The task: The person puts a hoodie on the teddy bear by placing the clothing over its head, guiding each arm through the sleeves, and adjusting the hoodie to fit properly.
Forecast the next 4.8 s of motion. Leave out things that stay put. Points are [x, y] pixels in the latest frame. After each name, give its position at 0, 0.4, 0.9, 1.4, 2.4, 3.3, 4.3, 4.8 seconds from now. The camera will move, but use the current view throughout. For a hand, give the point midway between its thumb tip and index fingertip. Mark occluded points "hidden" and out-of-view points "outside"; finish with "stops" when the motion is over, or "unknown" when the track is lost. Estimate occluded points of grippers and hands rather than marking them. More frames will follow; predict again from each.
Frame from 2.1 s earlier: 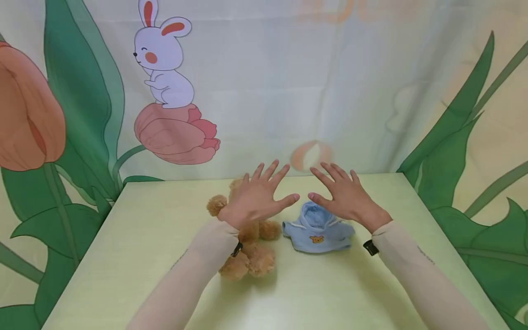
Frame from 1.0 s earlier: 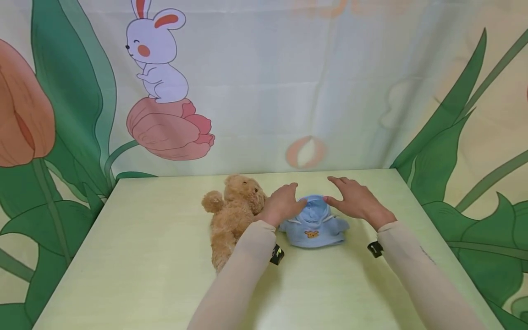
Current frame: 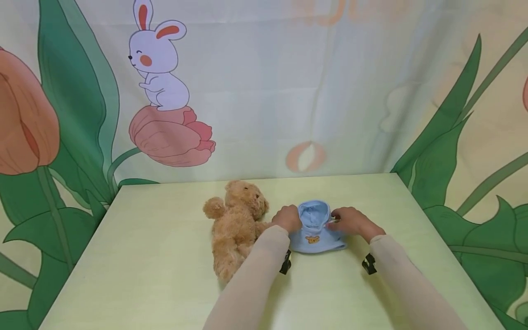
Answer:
brown teddy bear: [236, 226] [236, 226] [236, 226] [236, 226] [236, 226] [236, 226] [236, 226] [228, 240]
small light blue hoodie: [314, 229] [315, 229] [317, 228] [319, 217] [294, 193] [256, 203] [245, 212] [236, 209]
left hand: [288, 215] [288, 216] [288, 213] [293, 202] [267, 180] [236, 184] [222, 199] [212, 199]
right hand: [316, 214] [316, 216] [318, 211] [319, 201] [298, 181] [267, 194] [261, 206] [252, 206]

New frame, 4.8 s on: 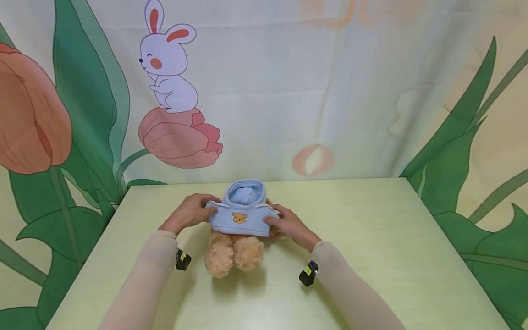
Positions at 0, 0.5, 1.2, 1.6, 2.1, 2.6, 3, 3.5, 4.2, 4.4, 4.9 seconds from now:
brown teddy bear: [236, 243] [250, 243] [289, 251] [288, 252] [296, 247] stops
small light blue hoodie: [243, 211] [253, 208] [287, 218] [286, 218] [285, 215] [285, 214] [286, 213] [289, 211] [292, 200] [292, 195] [296, 181]
left hand: [218, 201] [227, 203] [256, 213] [261, 215] [270, 226] [269, 222] [264, 223] [264, 213] [269, 193] [270, 187] [274, 171]
right hand: [258, 208] [270, 205] [299, 211] [298, 212] [294, 209] [291, 221] [293, 221] [293, 216] [297, 194] [298, 190] [302, 177]

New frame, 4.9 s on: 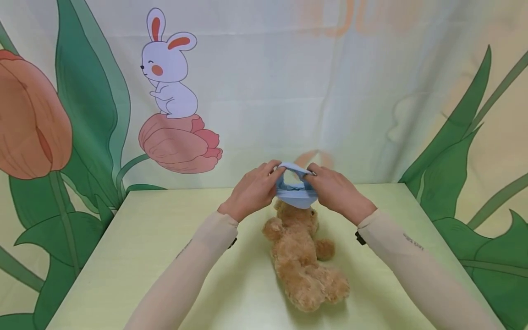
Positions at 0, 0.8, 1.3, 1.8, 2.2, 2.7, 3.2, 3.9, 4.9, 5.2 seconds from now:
brown teddy bear: [296, 251] [296, 251] [296, 251] [296, 251] [296, 251] [301, 253] [288, 249] [281, 245] stops
small light blue hoodie: [295, 186] [295, 172] [295, 178] [292, 188] [294, 189] [295, 191] [291, 193] [285, 197] [285, 203] [284, 202]
left hand: [273, 176] [275, 174] [275, 185] [274, 195] [278, 199] [283, 201] [275, 206] [267, 206] stops
right hand: [301, 182] [298, 175] [299, 183] [300, 195] [299, 200] [300, 208] [292, 207] [285, 206] [292, 213] [294, 211]

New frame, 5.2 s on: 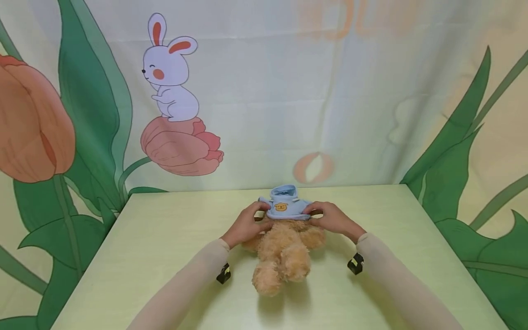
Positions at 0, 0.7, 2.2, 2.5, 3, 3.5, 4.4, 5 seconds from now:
brown teddy bear: [281, 245] [283, 246] [283, 248] [290, 251] [291, 250] [288, 252] [284, 248] [282, 245]
left hand: [266, 210] [263, 211] [264, 212] [266, 214] [268, 212] [265, 217] [264, 208] [261, 219]

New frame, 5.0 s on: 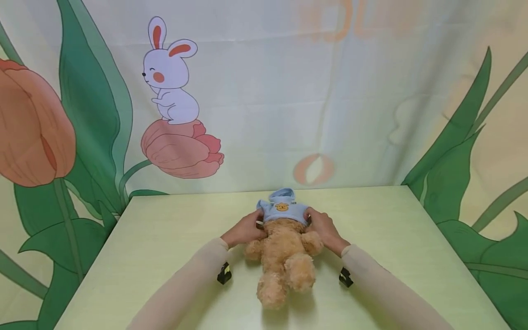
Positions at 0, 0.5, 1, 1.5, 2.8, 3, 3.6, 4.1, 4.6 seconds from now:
left hand: [262, 221] [258, 214] [260, 219] [268, 221] [270, 230] [271, 228] [268, 229] [269, 226] [263, 229]
right hand: [295, 219] [288, 213] [291, 215] [287, 220] [294, 225] [293, 224] [289, 225] [291, 226] [285, 227]

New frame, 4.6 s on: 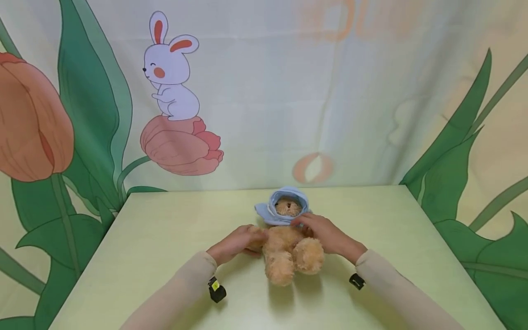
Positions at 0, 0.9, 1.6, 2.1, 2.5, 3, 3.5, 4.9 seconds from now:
brown teddy bear: [286, 240] [275, 241] [268, 236] [284, 240] stops
small light blue hoodie: [284, 209] [289, 199] [292, 194] [261, 213] [261, 213] [261, 213] [262, 217] [280, 201]
left hand: [262, 227] [257, 210] [259, 204] [254, 201] [261, 193] [266, 199] [268, 201] [267, 203]
right hand: [285, 225] [276, 216] [278, 205] [287, 207] [285, 198] [284, 196] [284, 200] [280, 201]

